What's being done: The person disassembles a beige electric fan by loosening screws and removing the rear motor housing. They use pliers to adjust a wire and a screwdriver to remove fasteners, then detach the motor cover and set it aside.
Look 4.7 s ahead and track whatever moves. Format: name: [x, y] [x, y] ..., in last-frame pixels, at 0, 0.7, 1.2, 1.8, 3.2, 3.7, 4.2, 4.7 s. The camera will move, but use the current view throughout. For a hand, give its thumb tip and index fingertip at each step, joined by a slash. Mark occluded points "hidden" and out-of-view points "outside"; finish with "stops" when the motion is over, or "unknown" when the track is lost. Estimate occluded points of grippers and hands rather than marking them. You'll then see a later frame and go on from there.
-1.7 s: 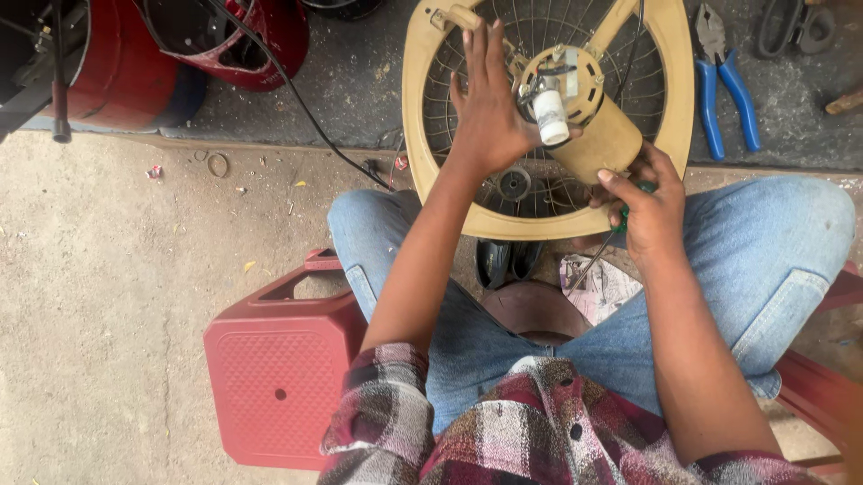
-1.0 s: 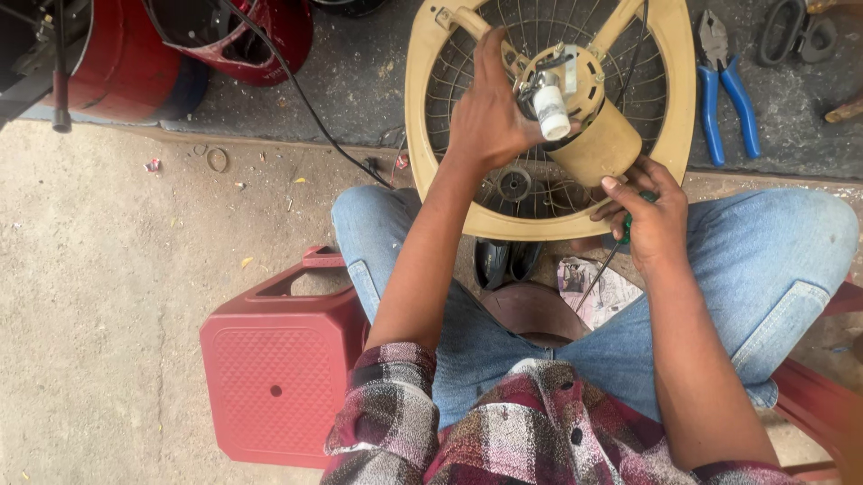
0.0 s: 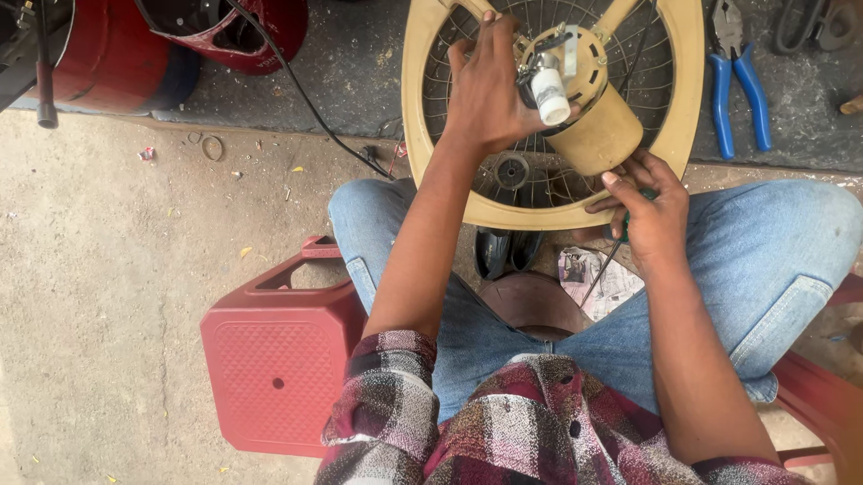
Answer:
beige vented motor cover: [599, 135] [597, 124] [595, 124] [598, 123] [605, 121] [602, 122] [617, 123] [669, 101]
green-handled screwdriver: [622, 232] [612, 226] [615, 230] [617, 230] hidden hidden hidden [717, 164]
left hand: [577, 110]/[509, 18] [589, 113]/[531, 8] [593, 87]/[529, 10] [584, 72]/[525, 17] [511, 121]/[495, 115] [507, 115]/[494, 109] [500, 115]/[484, 105] [505, 120]/[480, 101]
right hand: [609, 178]/[628, 149] [600, 168]/[618, 141] [606, 168]/[620, 143] [608, 166]/[621, 140] [587, 167]/[642, 94] [594, 166]/[631, 85] [619, 168]/[651, 89] [695, 144]/[700, 84]

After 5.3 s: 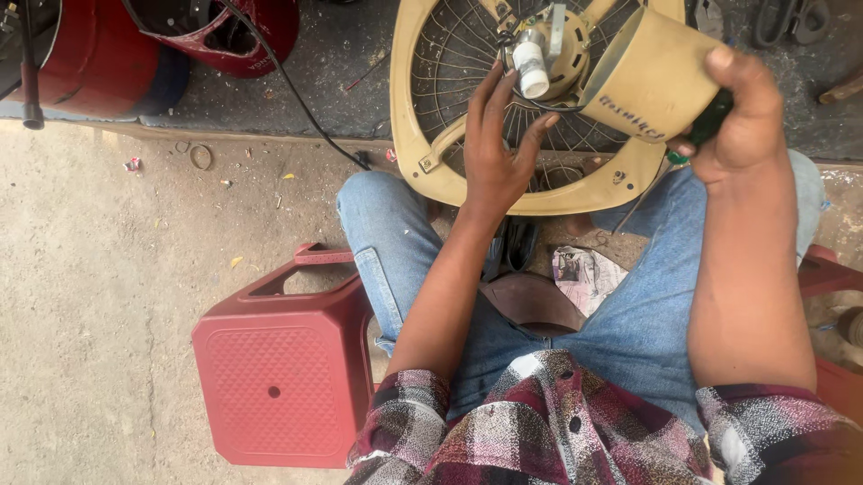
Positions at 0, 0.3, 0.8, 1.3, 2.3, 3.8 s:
beige vented motor cover: [653, 78] [619, 91] [575, 110] [541, 126] [532, 163] [631, 80]
green-handled screwdriver: [674, 159] [670, 160] [642, 169] [611, 172] [620, 172] [623, 173]
left hand: [552, 116]/[513, 70] [553, 116]/[516, 70] [518, 108]/[510, 77] [522, 141]/[497, 79] [471, 86]/[485, 97] [555, 125]/[533, 63]
right hand: [725, 59]/[677, 68] [694, 58]/[652, 84] [662, 63]/[613, 101] [616, 80]/[594, 96] [585, 129]/[569, 98] [699, 89]/[633, 60]

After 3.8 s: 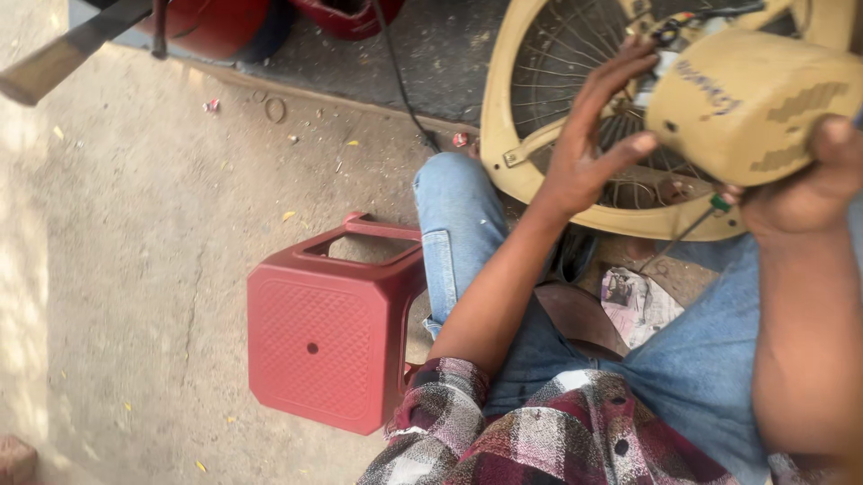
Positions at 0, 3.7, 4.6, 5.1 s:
beige vented motor cover: [755, 108] [754, 120] [846, 89] [845, 83]
green-handled screwdriver: [717, 206] [732, 221] [752, 210] [750, 207]
black fan power cord: hidden [712, 194] [727, 183] [722, 189]
left hand: [655, 142]/[645, 71] outside [645, 133]/[627, 72] [658, 111]/[636, 68]
right hand: [840, 132]/[760, 86] [842, 137]/[760, 132] outside/[800, 116] outside/[812, 117]

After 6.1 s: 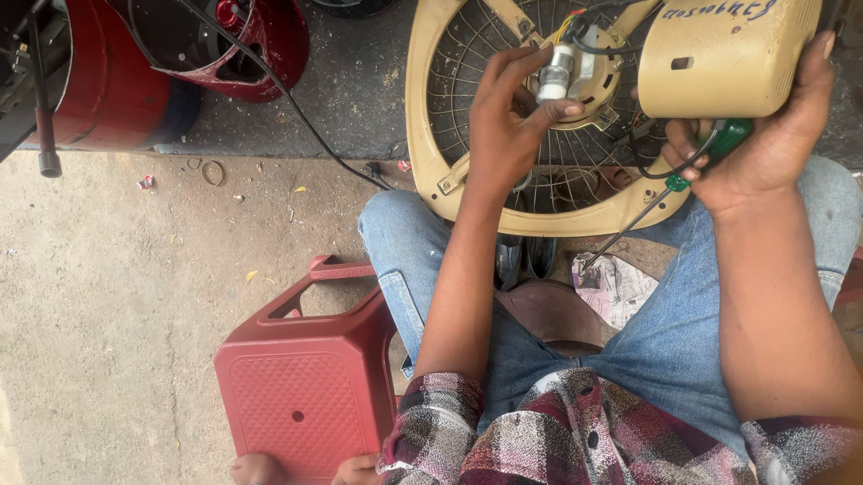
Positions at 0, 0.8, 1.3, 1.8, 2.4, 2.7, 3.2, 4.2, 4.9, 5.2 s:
beige vented motor cover: [723, 57] [726, 53] [711, 54] [713, 56] [713, 58] [707, 60] [695, 57] [692, 56] [696, 54] [655, 52]
green-handled screwdriver: [677, 182] [678, 180] [671, 182] [675, 183] [673, 183] [671, 183] [669, 185] [672, 188] [699, 178] [679, 178]
black fan power cord: [649, 175] [645, 174] [663, 166] [654, 170] [657, 169] [662, 173] [667, 170] [679, 148] [730, 99] [719, 76]
left hand: [579, 105]/[550, 53] [583, 95]/[550, 61] [550, 102]/[543, 57] [555, 101]/[542, 60] [532, 115]/[514, 85] [533, 110]/[517, 83] [583, 121]/[548, 54] [569, 49]/outside [604, 73]/[601, 30] [582, 84]/[575, 10]
right hand: [828, 76]/[711, 91] [828, 70]/[714, 84] [830, 65]/[696, 102] [824, 77]/[701, 95] [829, 75]/[696, 95] [820, 70]/[688, 94] [814, 53]/[671, 76] [776, 77]/[673, 87] [733, 81]/[740, 60] [693, 87]/[717, 37]

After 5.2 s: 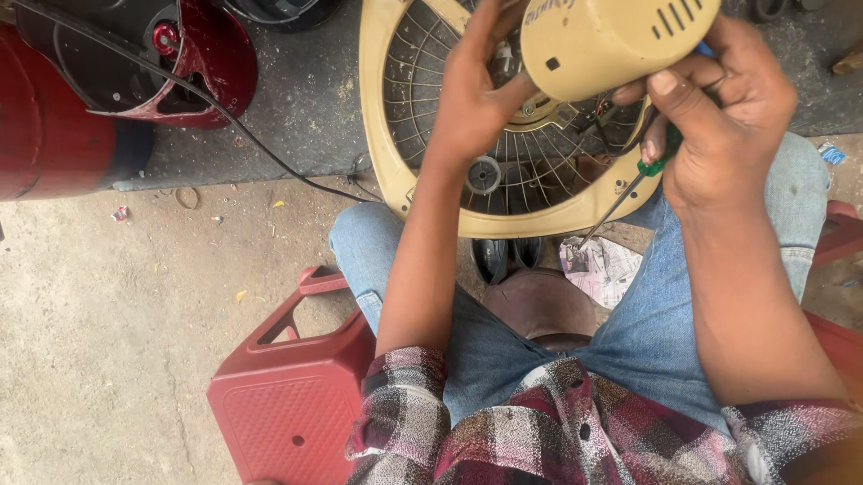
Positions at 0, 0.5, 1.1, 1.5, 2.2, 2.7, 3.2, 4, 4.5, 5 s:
beige vented motor cover: [614, 38] [597, 28] [545, 5] [537, 7] [537, 20] [524, 9] [500, 3] [529, 42] [541, 43] [549, 45]
green-handled screwdriver: [650, 167] [640, 166] [676, 192] [707, 260] [633, 213] [713, 183] outside [763, 32] stops
black fan power cord: [628, 145] [628, 135] [648, 102] [660, 177] [621, 172] [550, 182] stops
left hand: [544, 75]/outside [612, 116]/outside [580, 79]/outside [560, 83]/outside [559, 77]/outside [565, 48]/outside [541, 57]/outside [563, 116]/[475, 7] [564, 116]/[484, 5] [511, 119]/[492, 22]
right hand: [654, 73]/[674, 17] [637, 80]/[657, 11] [661, 128]/[651, 116] [703, 239]/[683, 218] [655, 123]/[628, 106] [823, 95]/[804, 106] outside [817, 39]/[820, 49] [620, 96]/outside [554, 119]/outside

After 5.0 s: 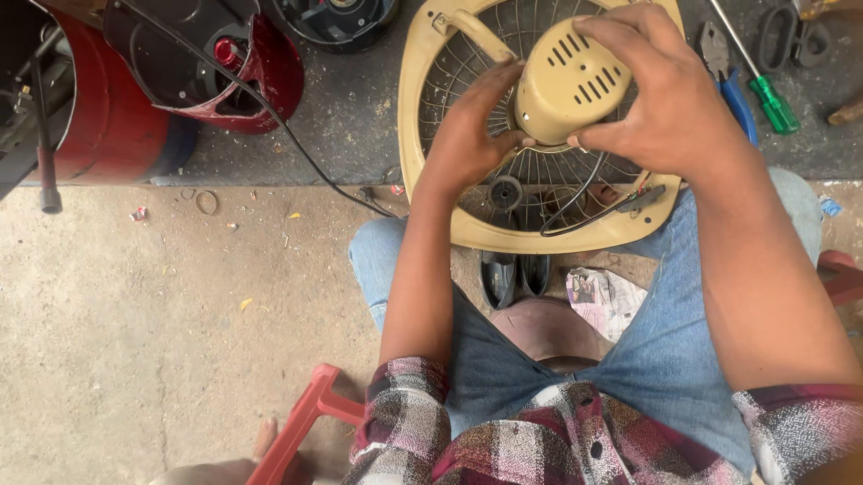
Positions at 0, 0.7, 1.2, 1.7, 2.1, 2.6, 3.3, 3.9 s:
beige vented motor cover: [572, 81] [573, 88] [570, 90] [576, 104] [562, 111] [565, 127] [560, 110] [560, 121]
left hand: [530, 146]/[520, 58] [547, 148]/[532, 53] [578, 161]/[537, 39] [568, 158]/[543, 54] [553, 163]/[528, 70] [547, 176]/[527, 85] [560, 160]/[515, 68] [583, 156]/[525, 75]
right hand: [574, 145]/[579, 24] [580, 147]/[575, 25] [569, 145]/[572, 31] [564, 155]/[588, 65] [552, 166]/[580, 77] [544, 178]/[586, 87] [573, 147]/[608, 57] [589, 137]/[588, 51]

